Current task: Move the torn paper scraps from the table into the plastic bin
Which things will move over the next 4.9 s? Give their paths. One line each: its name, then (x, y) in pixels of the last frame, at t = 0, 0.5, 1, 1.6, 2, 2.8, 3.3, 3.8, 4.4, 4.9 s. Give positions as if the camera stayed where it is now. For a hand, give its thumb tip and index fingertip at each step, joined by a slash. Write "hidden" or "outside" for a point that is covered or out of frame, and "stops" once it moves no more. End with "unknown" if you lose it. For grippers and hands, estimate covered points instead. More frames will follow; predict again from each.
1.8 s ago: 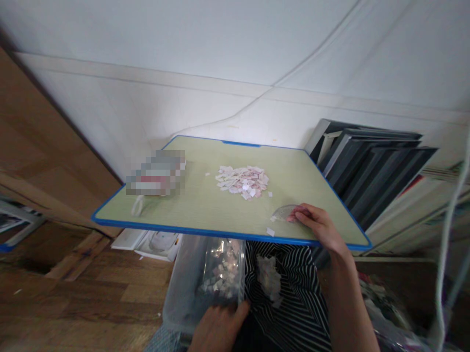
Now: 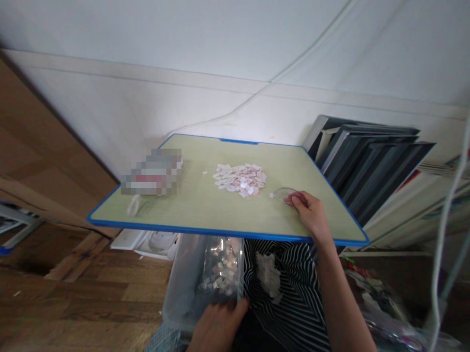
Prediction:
clear plastic scraper: (286, 195) (286, 199) (287, 199) (289, 202) (284, 207) (285, 207) (283, 207) (282, 214) (284, 225) (286, 226)
white paper scrap: (272, 195) (272, 195) (270, 203) (273, 205) (268, 206) (267, 216) (268, 216) (267, 224) (268, 233) hidden
right hand: (291, 197)/(289, 198) (292, 199)/(291, 201) (294, 200)/(293, 203) (294, 202)/(295, 207) (290, 205)/(292, 211) (290, 207)/(292, 214) (290, 206)/(291, 212) (289, 211)/(292, 219) (289, 221)/(295, 230) (290, 220)/(294, 227)

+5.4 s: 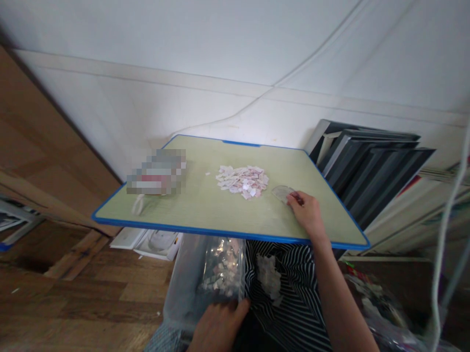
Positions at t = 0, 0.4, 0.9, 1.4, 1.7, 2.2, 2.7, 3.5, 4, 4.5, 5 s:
clear plastic scraper: (283, 194) (263, 202) (263, 203) (269, 206) (253, 207) (253, 205) (247, 206) (222, 219) (234, 204) (225, 216) (222, 225)
pale pink paper scrap: hidden hidden hidden hidden hidden hidden (233, 211) (215, 229) (214, 231) stops
right hand: (289, 197)/(287, 202) (271, 206)/(270, 212) (271, 205)/(270, 210) (273, 208)/(275, 215) (259, 210)/(264, 220) (261, 206)/(264, 214) (256, 208)/(260, 217) (231, 220)/(233, 226) (243, 208)/(245, 217) (235, 217)/(240, 225) (231, 224)/(235, 230)

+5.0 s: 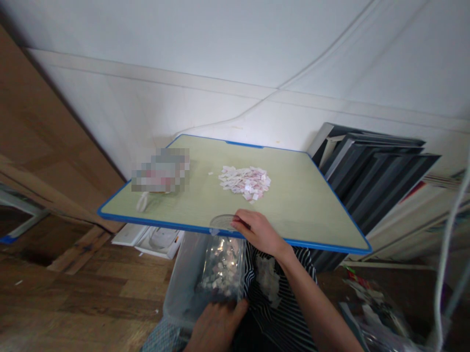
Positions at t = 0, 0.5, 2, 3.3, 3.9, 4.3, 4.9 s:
clear plastic scraper: (223, 224) (224, 219) (266, 197) (255, 205) (251, 207) (250, 204) (228, 225)
pink paper scrap: hidden hidden hidden (243, 206) (236, 214) (236, 214) (226, 232)
right hand: (233, 223)/(237, 229) (234, 220)/(238, 228) (273, 203)/(276, 213) (263, 209)/(266, 218) (260, 211)/(260, 216) (257, 210)/(258, 215) (237, 225)/(239, 231)

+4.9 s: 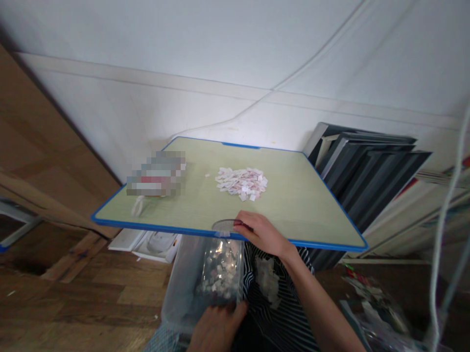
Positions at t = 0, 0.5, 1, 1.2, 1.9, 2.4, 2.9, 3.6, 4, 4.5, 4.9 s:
clear plastic scraper: (225, 227) (239, 210) (277, 191) (269, 197) (266, 195) (269, 193) (267, 199) (273, 216) (278, 216) (276, 218) (273, 195)
white paper scrap: hidden hidden hidden hidden (252, 199) (252, 199) (257, 208) (263, 234) (266, 238) hidden hidden
right hand: (234, 227)/(237, 233) (247, 213)/(254, 222) (280, 196)/(280, 201) (274, 200)/(275, 206) (276, 201)/(271, 201) (278, 200)/(275, 199) (277, 201)/(277, 202) (280, 211)/(281, 213) (285, 211)/(286, 213) (284, 211)/(286, 215) (282, 200)/(278, 198)

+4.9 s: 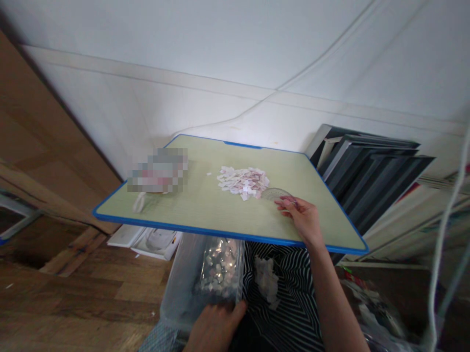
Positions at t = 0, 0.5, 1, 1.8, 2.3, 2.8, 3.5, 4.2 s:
clear plastic scraper: (275, 196) (271, 197) (269, 199) (262, 209) (264, 214) (274, 220) (279, 224) (265, 207)
white paper scrap: hidden hidden (257, 204) (247, 218) (251, 225) (261, 234) (267, 241) hidden
pink paper scrap: hidden hidden (252, 204) (243, 213) stops
right hand: (283, 200)/(279, 198) (279, 203)/(274, 199) (278, 204)/(273, 205) (274, 212)/(270, 212) (276, 214)/(271, 210) (285, 218)/(279, 211) (287, 222)/(282, 219) (272, 216)/(271, 217)

